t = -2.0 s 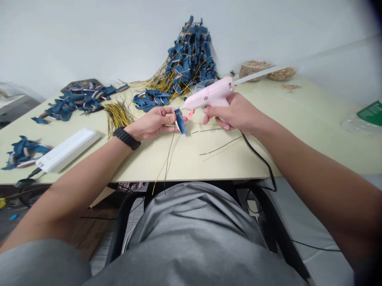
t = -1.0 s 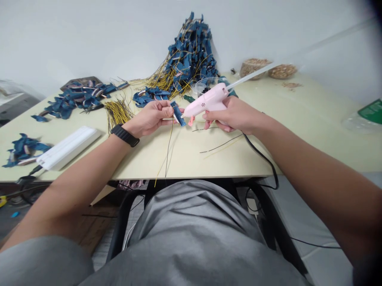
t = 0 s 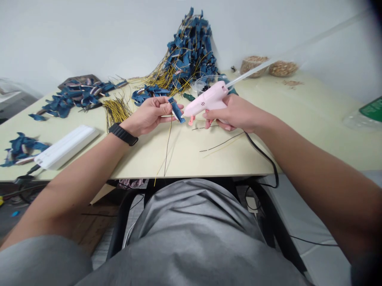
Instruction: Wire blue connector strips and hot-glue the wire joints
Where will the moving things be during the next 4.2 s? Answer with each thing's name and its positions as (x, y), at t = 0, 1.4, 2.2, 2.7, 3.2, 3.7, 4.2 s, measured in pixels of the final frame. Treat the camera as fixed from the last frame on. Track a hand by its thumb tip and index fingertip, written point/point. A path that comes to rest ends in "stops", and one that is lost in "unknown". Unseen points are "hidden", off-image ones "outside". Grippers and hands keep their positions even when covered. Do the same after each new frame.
pink hot glue gun: (209, 99) (298, 93) stops
blue connector strip with wire leads: (177, 110) (172, 107) (157, 90) (167, 104) (173, 114) (174, 118) (183, 119)
left hand: (179, 105)/(174, 106) (174, 103)/(168, 104) (157, 87)/(157, 86) (167, 101)/(161, 104) (173, 111)/(172, 108) (174, 115)/(175, 112) (172, 95)/(171, 96)
right hand: (197, 119)/(201, 117) (282, 110)/(287, 112) (293, 111)/(305, 109) (244, 123)/(251, 123) (176, 133)/(166, 103) (178, 134)/(165, 108) (187, 133)/(178, 112)

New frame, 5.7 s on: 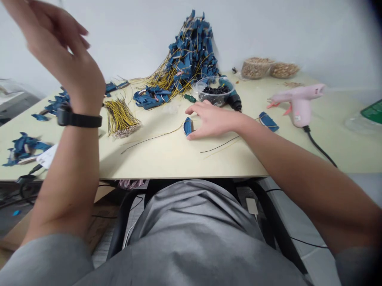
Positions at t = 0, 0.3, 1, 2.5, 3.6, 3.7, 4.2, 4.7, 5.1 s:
yellow and black wire pair: hidden hidden (137, 134) (149, 136) (151, 143) (152, 143) (153, 146) (154, 147) (163, 151)
right hand: (188, 139)/(183, 117) (188, 139)/(185, 120) (188, 139)/(186, 120) (172, 106)/(190, 106) (174, 116)/(188, 111) (178, 116)/(187, 114) (188, 115)/(189, 118) (181, 118)/(186, 119) (185, 119)/(190, 118)

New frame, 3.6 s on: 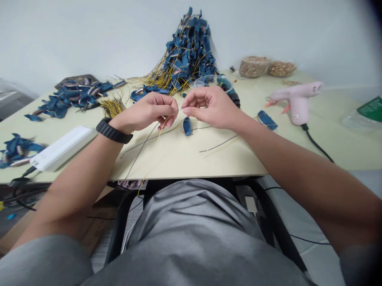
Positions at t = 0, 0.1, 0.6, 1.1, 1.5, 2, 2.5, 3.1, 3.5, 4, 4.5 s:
blue connector strip with wire leads: (187, 126) (187, 126) (187, 126) (187, 126) (187, 126) (188, 125) (187, 124) (175, 108) (176, 108) (180, 116) (183, 118)
yellow and black wire pair: (149, 143) (150, 143) (151, 146) (152, 147) (161, 151) (167, 156) (168, 154) (169, 144) (168, 141) stops
left hand: (183, 116)/(172, 119) (184, 117)/(172, 120) (190, 122)/(175, 125) (187, 123)/(175, 128) (191, 119)/(186, 116) (195, 138)/(188, 120) (193, 136)/(189, 119) (178, 120)/(175, 103) (178, 120)/(177, 103) (181, 127)/(182, 109) (183, 132)/(186, 111)
right hand: (172, 115)/(186, 109) (176, 116)/(185, 113) (186, 114)/(187, 117) (180, 117)/(184, 118) (184, 119)/(189, 117) (182, 121)/(188, 117) (183, 120)/(189, 117) (200, 116)/(198, 118) (200, 115)/(202, 115) (186, 112)/(188, 110) (182, 113)/(190, 110)

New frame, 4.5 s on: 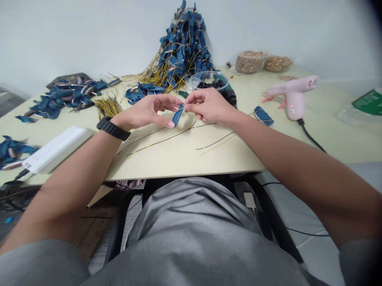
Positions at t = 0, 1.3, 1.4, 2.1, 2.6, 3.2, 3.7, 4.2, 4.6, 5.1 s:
blue connector strip with wire leads: (178, 115) (177, 114) (177, 113) (178, 116) (178, 117) (178, 116) (177, 120) (177, 119) (179, 124) (179, 124)
yellow and black wire pair: (164, 140) (164, 140) (164, 140) (164, 140) (164, 140) (164, 140) (164, 140) (163, 140) (163, 136) (151, 129)
left hand: (179, 130)/(182, 109) (179, 129)/(182, 106) (180, 129)/(182, 106) (181, 131)/(183, 109) (180, 132)/(183, 110) (179, 130)/(182, 110) (181, 132)/(181, 113) (180, 129)/(180, 111) (176, 116)/(173, 109) (183, 119)/(175, 124)
right hand: (178, 111)/(186, 107) (181, 107)/(188, 105) (181, 104)/(188, 106) (181, 112)/(187, 112) (183, 114)/(187, 114) (181, 113)/(187, 114) (199, 120)/(195, 119) (200, 122)/(198, 123) (203, 120)/(199, 120) (184, 118)/(185, 114)

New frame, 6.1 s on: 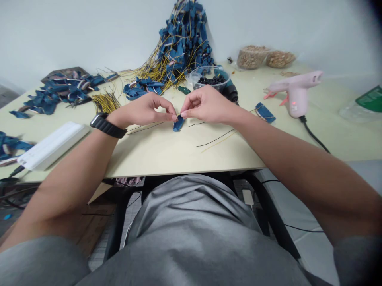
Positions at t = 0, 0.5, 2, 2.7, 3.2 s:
yellow and black wire pair: (146, 128) (144, 129) (169, 125) hidden hidden
right hand: (177, 120)/(180, 117) (181, 119)/(180, 117) (187, 116)/(184, 118) stops

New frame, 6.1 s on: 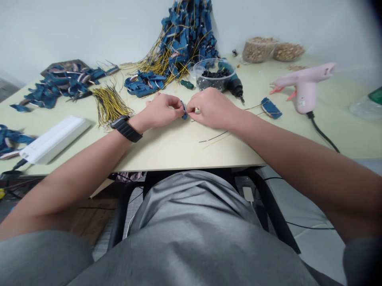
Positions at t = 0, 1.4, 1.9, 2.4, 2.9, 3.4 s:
left hand: (185, 114)/(180, 115) (187, 116)/(181, 115) (184, 115)/(181, 115) (193, 127)/(181, 105) (187, 124)/(185, 104) (193, 125)/(190, 105)

